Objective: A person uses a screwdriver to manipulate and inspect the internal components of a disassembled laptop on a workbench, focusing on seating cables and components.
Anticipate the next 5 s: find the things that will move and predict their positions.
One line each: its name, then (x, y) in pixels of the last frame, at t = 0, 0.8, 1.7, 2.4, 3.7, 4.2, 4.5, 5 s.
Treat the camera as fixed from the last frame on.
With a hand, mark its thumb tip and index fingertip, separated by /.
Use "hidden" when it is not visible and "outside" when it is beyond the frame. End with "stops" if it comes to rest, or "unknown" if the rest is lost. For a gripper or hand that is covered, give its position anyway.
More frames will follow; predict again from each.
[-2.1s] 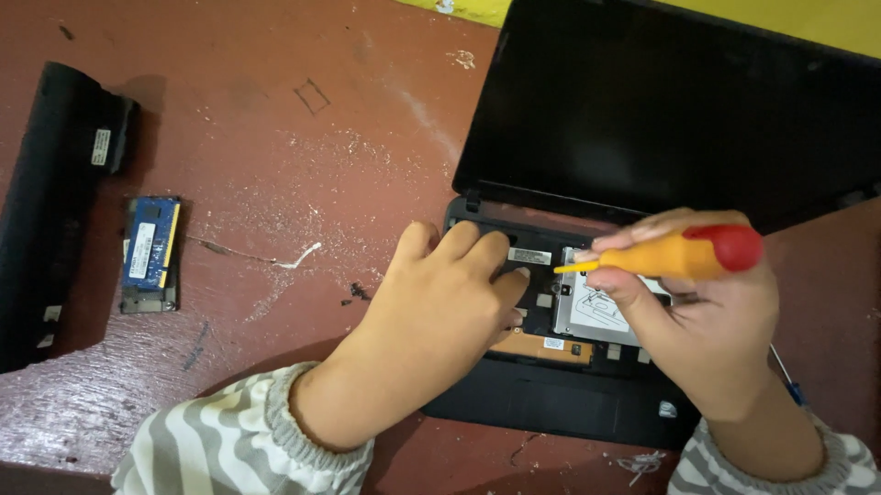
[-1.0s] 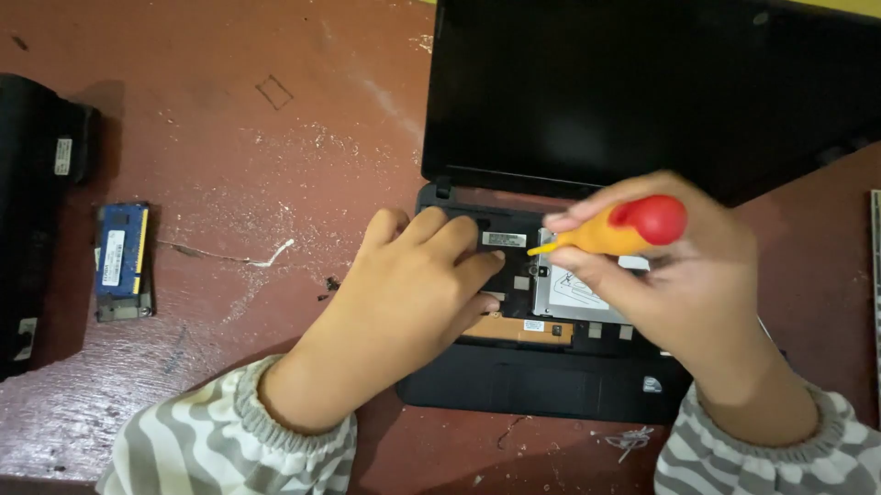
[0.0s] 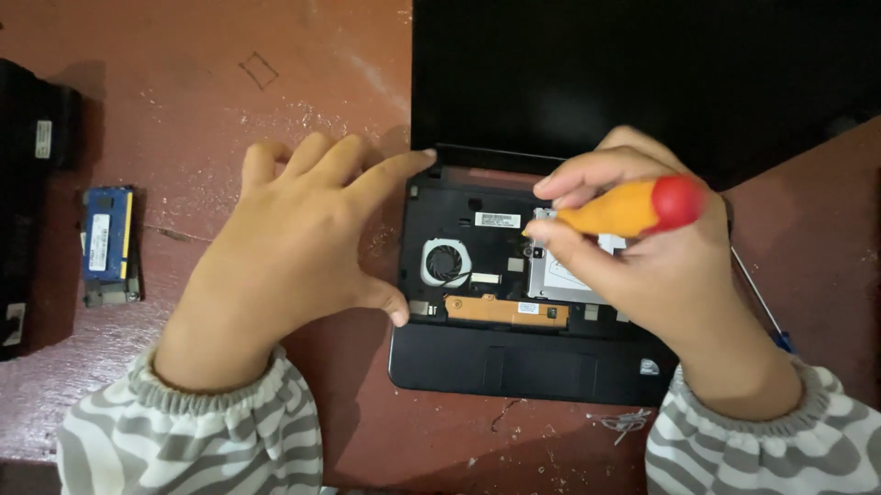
yellow screwdriver with red cap: (615, 212) (608, 195) (620, 184) (604, 182) (604, 188) (609, 187) (608, 195) (613, 176)
right hand: (527, 221)/(545, 190) (533, 207)/(555, 161) (545, 213)/(591, 141) (543, 210)/(577, 142) (547, 212)/(586, 165) (541, 214)/(554, 151) (543, 211)/(568, 163) (574, 205)/(585, 141)

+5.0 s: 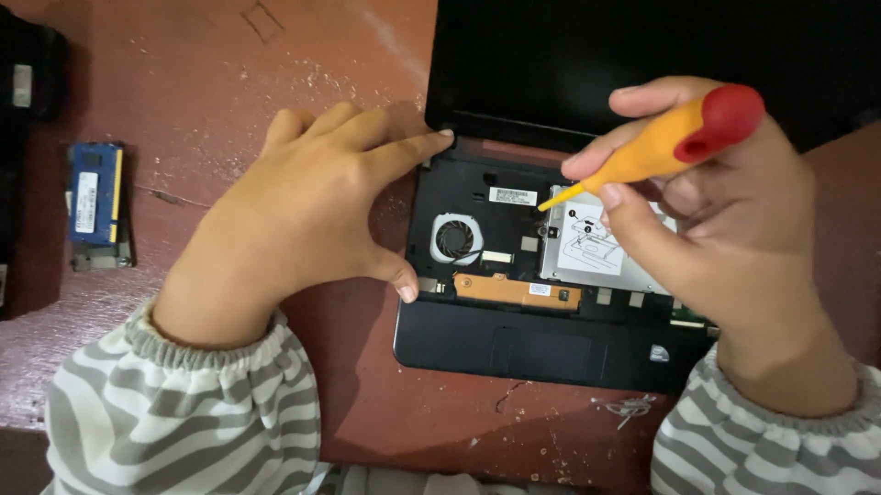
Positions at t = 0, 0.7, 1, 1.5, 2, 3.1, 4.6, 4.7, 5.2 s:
yellow screwdriver with red cap: (648, 151) (631, 167) (644, 164) (624, 175) (604, 171) (630, 149) (618, 150) (619, 150) (633, 145)
right hand: (602, 182)/(621, 112) (576, 188)/(618, 122) (562, 184)/(619, 147) (555, 182)/(606, 158) (569, 201)/(581, 135) (564, 174)/(598, 104) (559, 186)/(578, 102) (552, 186)/(574, 117) (548, 173)/(601, 114)

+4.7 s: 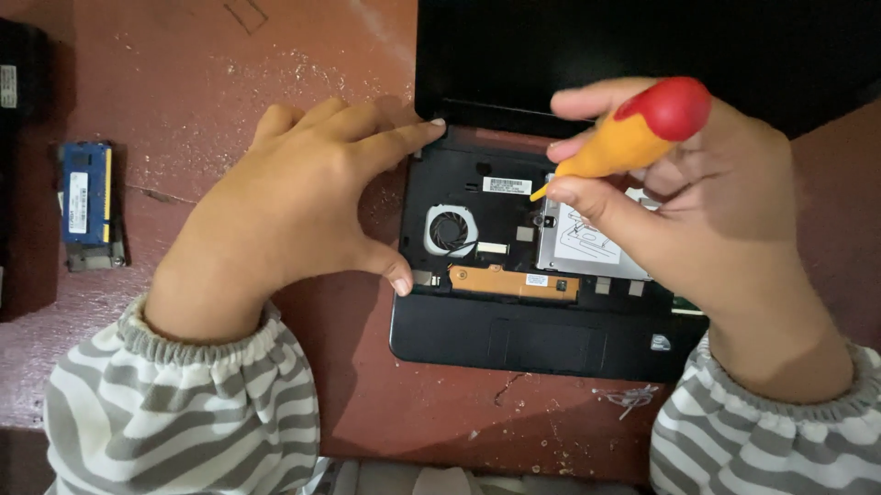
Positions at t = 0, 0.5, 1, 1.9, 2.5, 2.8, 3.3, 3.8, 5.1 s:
yellow screwdriver with red cap: (617, 146) (632, 140) (638, 123) (610, 163) (629, 142) (625, 147) (660, 148) (816, 224) (688, 389)
left hand: (400, 297)/(436, 128) (404, 293)/(438, 127) (402, 294)/(435, 127) (403, 296)/(435, 130) (320, 253)/(340, 239) (301, 233)/(343, 242) (296, 228)/(308, 252) (473, 217)/(476, 206) (491, 218)/(500, 226)
right hand: (547, 184)/(569, 112) (543, 170)/(597, 108) (567, 170)/(589, 104) (526, 174)/(600, 158) (534, 171)/(587, 168) (571, 176)/(590, 149) (585, 160)/(629, 147) (785, 212)/(835, 199) (684, 394)/(654, 346)

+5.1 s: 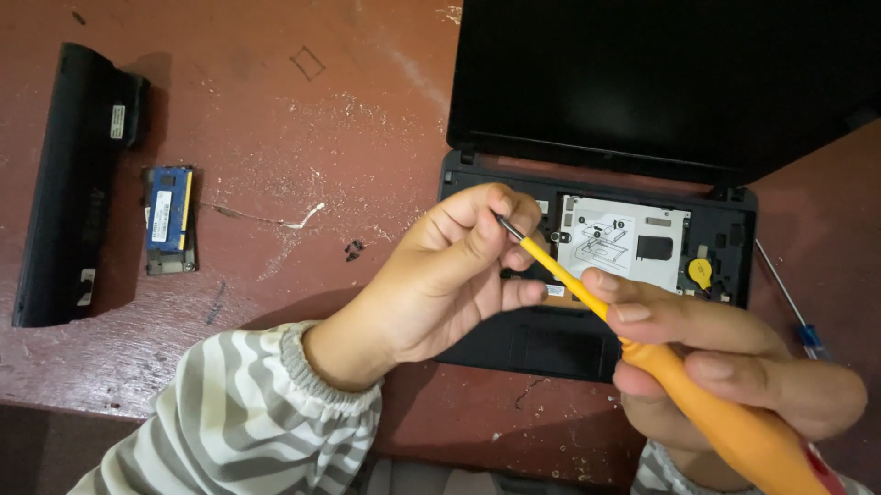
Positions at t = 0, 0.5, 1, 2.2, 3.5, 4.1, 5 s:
yellow screwdriver with red cap: (674, 374) (726, 346) (540, 221) (468, 239) (477, 216) (435, 223) (451, 214)
tiny black screw: (496, 214) (527, 208) hidden hidden hidden hidden hidden
left hand: (499, 219)/(506, 228) (511, 230)/(527, 179) (409, 294)/(434, 148) (415, 297)/(437, 154) (416, 297)/(436, 151) (419, 301)/(435, 146) (417, 298)/(439, 152)
right hand: (672, 381)/(643, 336) (707, 361)/(781, 327) (490, 251)/(513, 208) (407, 266)/(433, 233) (452, 246)/(443, 211) (392, 252)/(426, 194) (396, 245)/(431, 180)

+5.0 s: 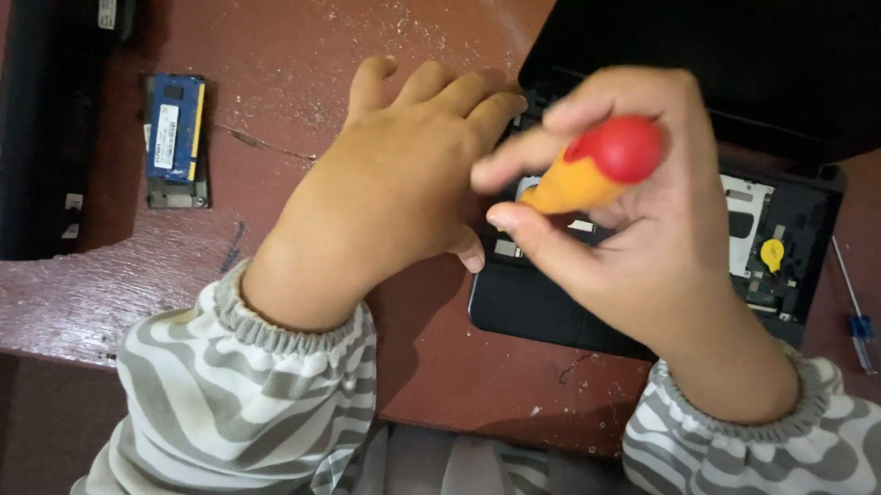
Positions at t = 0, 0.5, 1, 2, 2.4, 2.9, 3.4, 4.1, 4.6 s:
yellow screwdriver with red cap: (578, 179) (571, 189) (584, 187) (553, 227) (575, 195) (551, 216) (570, 188) (531, 245) (693, 260)
left hand: (464, 269)/(513, 101) (463, 269)/(515, 97) (466, 270)/(519, 100) (484, 217)/(520, 97) (463, 272)/(515, 98) (466, 268)/(519, 93) (461, 267)/(512, 94) (466, 253)/(511, 99) (423, 230)/(450, 171)
right hand: (489, 211)/(568, 132) (510, 228)/(536, 169) (517, 219)/(526, 170) (482, 240)/(567, 211) (527, 242)/(535, 168) (500, 242)/(560, 200) (527, 219)/(529, 186) (478, 259)/(551, 217) (602, 248)/(683, 219)

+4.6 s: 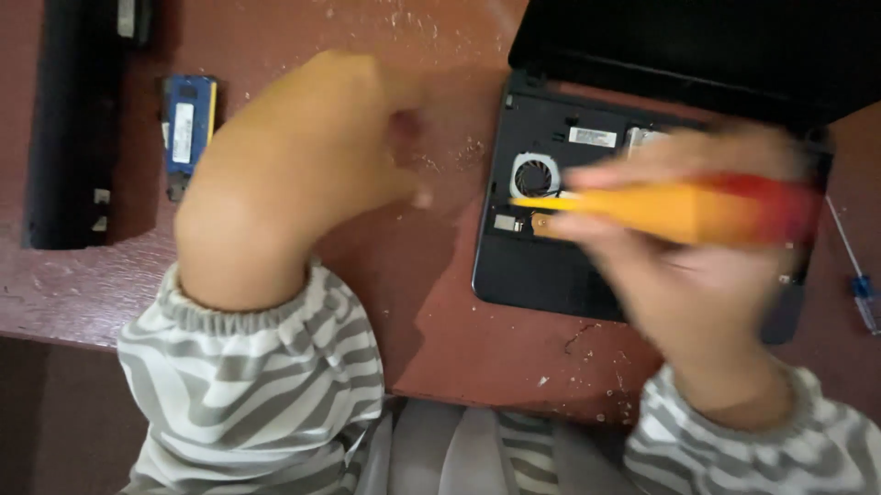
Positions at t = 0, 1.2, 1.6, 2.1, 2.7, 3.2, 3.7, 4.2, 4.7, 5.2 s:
yellow screwdriver with red cap: (663, 210) (860, 336) (807, 385) (800, 400) (803, 404) (827, 344) (827, 275) (767, 167) (720, 173) (683, 174)
tiny black screw: hidden (627, 252) (659, 275) (677, 286) (685, 275) (665, 265) (631, 226) hidden hidden hidden
left hand: (414, 207)/(436, 149) (614, 252)/(626, 249) (656, 299)/(652, 272) (670, 306)/(667, 275) (677, 273)/(674, 275) (679, 266)/(688, 257) (608, 225)/(615, 161) (529, 204)/(545, 157) (520, 201)/(547, 123) (517, 198)/(543, 116)
right hand: (581, 209)/(650, 171) outside (841, 421)/(869, 352) (827, 422)/(801, 365) (790, 410)/(858, 390) (828, 352)/(862, 326) (830, 279)/(872, 266) (690, 179)/(750, 140) (636, 196)/(679, 155) (616, 194)/(666, 148)

